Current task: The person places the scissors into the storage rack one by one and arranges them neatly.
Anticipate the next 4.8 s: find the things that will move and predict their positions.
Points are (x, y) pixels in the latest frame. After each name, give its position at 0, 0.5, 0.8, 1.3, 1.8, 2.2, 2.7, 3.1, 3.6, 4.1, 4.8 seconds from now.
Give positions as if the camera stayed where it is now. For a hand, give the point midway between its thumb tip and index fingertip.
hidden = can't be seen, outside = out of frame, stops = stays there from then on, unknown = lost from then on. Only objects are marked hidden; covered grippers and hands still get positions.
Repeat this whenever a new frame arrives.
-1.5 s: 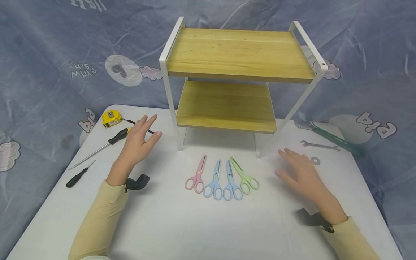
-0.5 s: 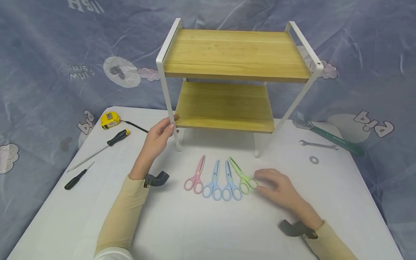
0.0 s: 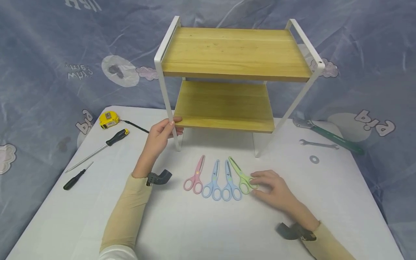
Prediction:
green scissors: (242, 177) (243, 177) (243, 177) (245, 177) (248, 178) (250, 177) (250, 174) (249, 175) (252, 175) (248, 174) (248, 173)
right hand: (256, 188) (256, 188) (258, 189) (261, 189) (264, 193) (267, 192) (261, 189) (261, 191) (261, 193) (257, 189) (258, 187)

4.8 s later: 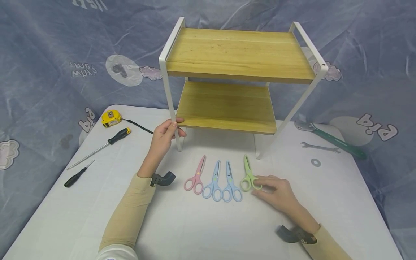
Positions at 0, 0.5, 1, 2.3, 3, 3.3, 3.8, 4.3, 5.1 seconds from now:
green scissors: (249, 175) (247, 174) (249, 175) (255, 158) (245, 125) (225, 91) (201, 58) (189, 56) (185, 52)
right hand: (259, 189) (259, 188) (261, 189) (272, 178) (270, 145) (244, 109) (211, 71) (199, 67) (196, 63)

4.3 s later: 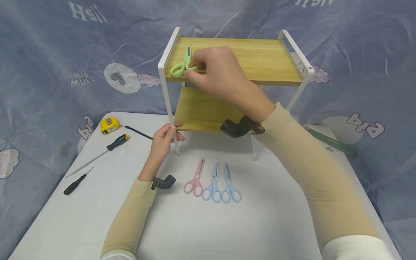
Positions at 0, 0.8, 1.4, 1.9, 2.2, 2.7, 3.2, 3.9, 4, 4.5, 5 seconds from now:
right hand: (196, 72) (193, 69) (197, 68) (197, 67) (196, 66) (198, 65) (221, 86) (234, 146) (237, 152) (239, 176) (240, 194)

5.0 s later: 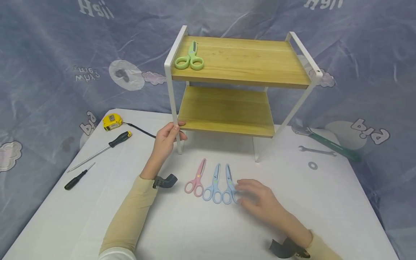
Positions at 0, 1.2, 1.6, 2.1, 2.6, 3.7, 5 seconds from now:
right hand: (242, 195) (241, 203) (242, 203) (246, 201) (245, 199) (245, 201) (241, 204)

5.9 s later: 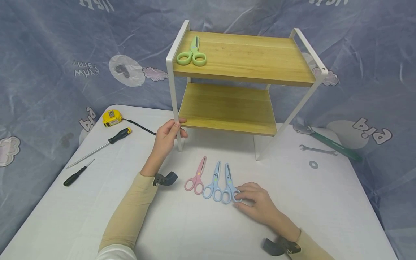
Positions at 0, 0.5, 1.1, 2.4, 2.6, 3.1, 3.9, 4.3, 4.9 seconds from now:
light blue scissors: (229, 185) (229, 185) (230, 185) (252, 137) (255, 125) (242, 81) (229, 50) (225, 53) (221, 53)
right hand: (240, 203) (239, 202) (240, 202) (274, 160) (279, 148) (262, 105) (242, 63) (233, 61) (232, 65)

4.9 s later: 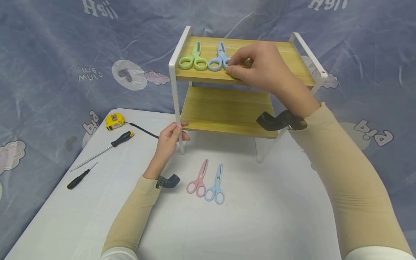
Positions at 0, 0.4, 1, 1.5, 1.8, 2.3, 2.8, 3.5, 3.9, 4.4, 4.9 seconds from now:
right hand: (232, 69) (233, 70) (234, 70) (233, 69) (234, 69) (236, 65) (241, 63) (237, 142) (238, 168) (238, 185) (232, 193)

